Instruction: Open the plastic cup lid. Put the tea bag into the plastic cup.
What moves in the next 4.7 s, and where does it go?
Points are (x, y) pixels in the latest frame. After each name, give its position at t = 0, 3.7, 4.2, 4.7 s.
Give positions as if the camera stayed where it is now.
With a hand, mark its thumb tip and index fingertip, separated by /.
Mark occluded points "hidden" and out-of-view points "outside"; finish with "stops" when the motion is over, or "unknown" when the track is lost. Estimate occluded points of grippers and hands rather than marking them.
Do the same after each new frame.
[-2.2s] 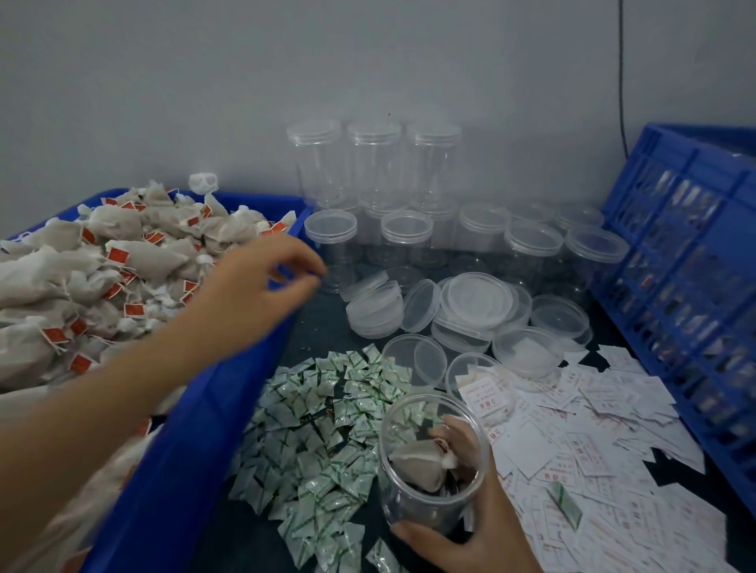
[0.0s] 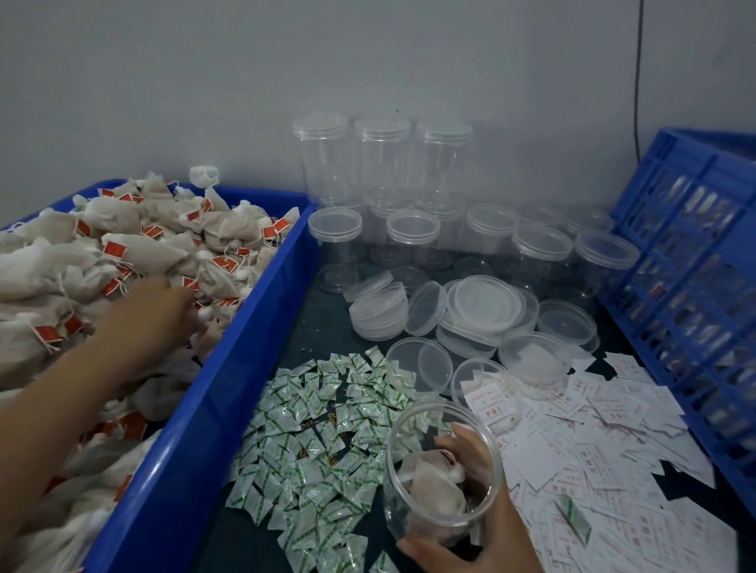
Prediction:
white tea bag with red tag: hidden (147, 412) (239, 434) (456, 486)
left hand: (207, 306)/(189, 306) (175, 426)/(178, 408) unknown

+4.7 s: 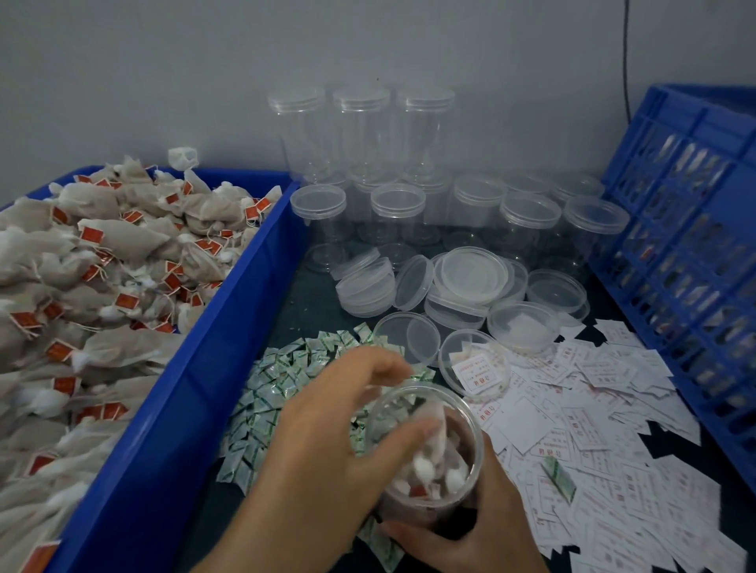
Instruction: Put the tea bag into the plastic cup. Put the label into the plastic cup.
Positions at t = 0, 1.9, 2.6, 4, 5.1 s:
clear plastic cup: (426, 461) (433, 462) (426, 459) (424, 465) outside
white paper label with red print: (477, 372) (477, 372) (473, 366) (442, 415) hidden
small green and white sachet: hidden hidden (419, 471) (411, 474) outside
left hand: (447, 423)/(432, 384) (434, 434)/(425, 354) (373, 404)/(420, 390) (376, 400)/(418, 387) outside
right hand: (382, 546)/(427, 411) (382, 533)/(421, 405) (464, 368)/(476, 341) (423, 428)/(416, 392) unknown

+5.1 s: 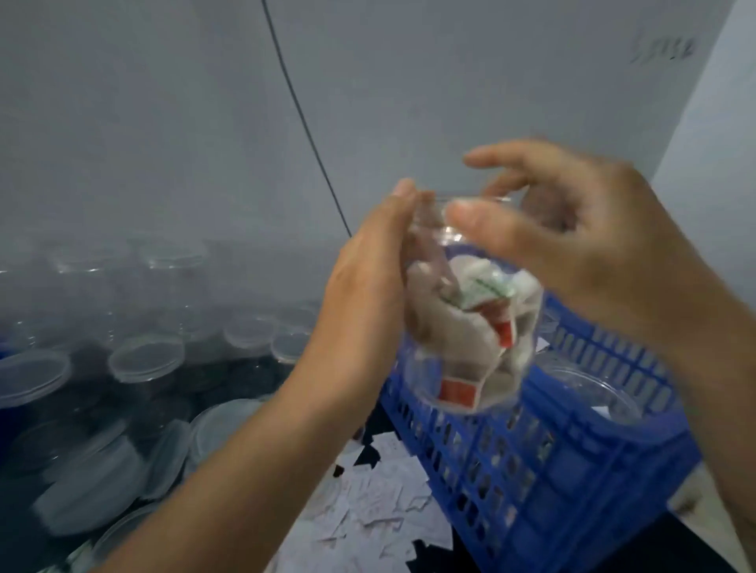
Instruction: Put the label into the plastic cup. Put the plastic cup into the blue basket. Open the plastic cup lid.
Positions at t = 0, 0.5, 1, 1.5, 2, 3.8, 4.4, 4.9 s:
clear plastic cup: (470, 307) (496, 222) (461, 254) (455, 280) hidden hidden hidden hidden
clear plastic cup: (289, 373) (289, 373) (289, 373) (289, 373) (303, 355) outside outside outside
clear round plastic lid: (292, 345) (292, 345) (292, 345) (292, 345) (300, 332) outside outside outside
small green and white sachet: (482, 284) (496, 219) (462, 256) hidden hidden hidden hidden hidden
left hand: (422, 194)/(474, 216) (501, 321)/(502, 325) (491, 322)/(484, 331) (491, 323)/(486, 332) (311, 360)/(320, 359) outside outside unknown
right hand: (462, 185)/(449, 153) (473, 194)/(505, 175) (440, 238)/(464, 241) (430, 238)/(450, 249) (278, 321)/(295, 310) outside outside unknown

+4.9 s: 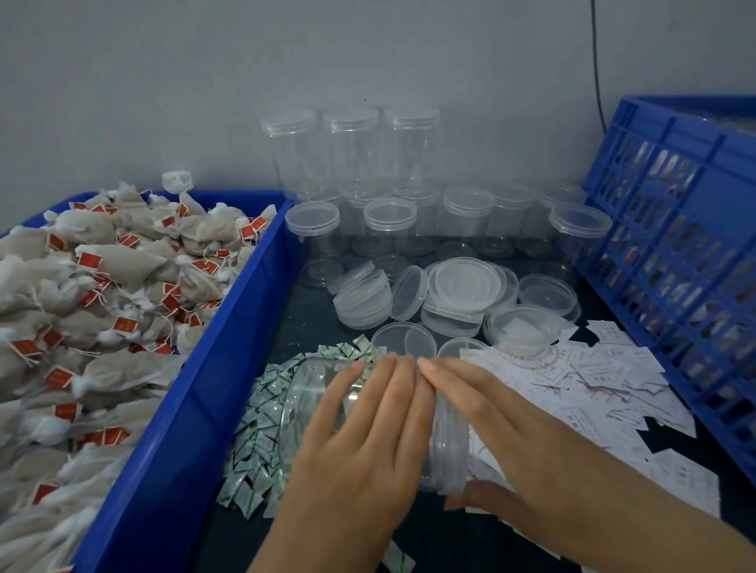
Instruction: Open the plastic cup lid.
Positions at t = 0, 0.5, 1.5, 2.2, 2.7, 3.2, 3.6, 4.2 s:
clear plastic cup: (359, 411) (362, 416) (368, 420) (359, 416) (378, 442) (376, 433) (346, 422) (389, 429)
clear round plastic lid: (441, 419) (449, 428) (451, 435) (445, 430) (438, 445) (421, 423) (419, 425) (529, 330)

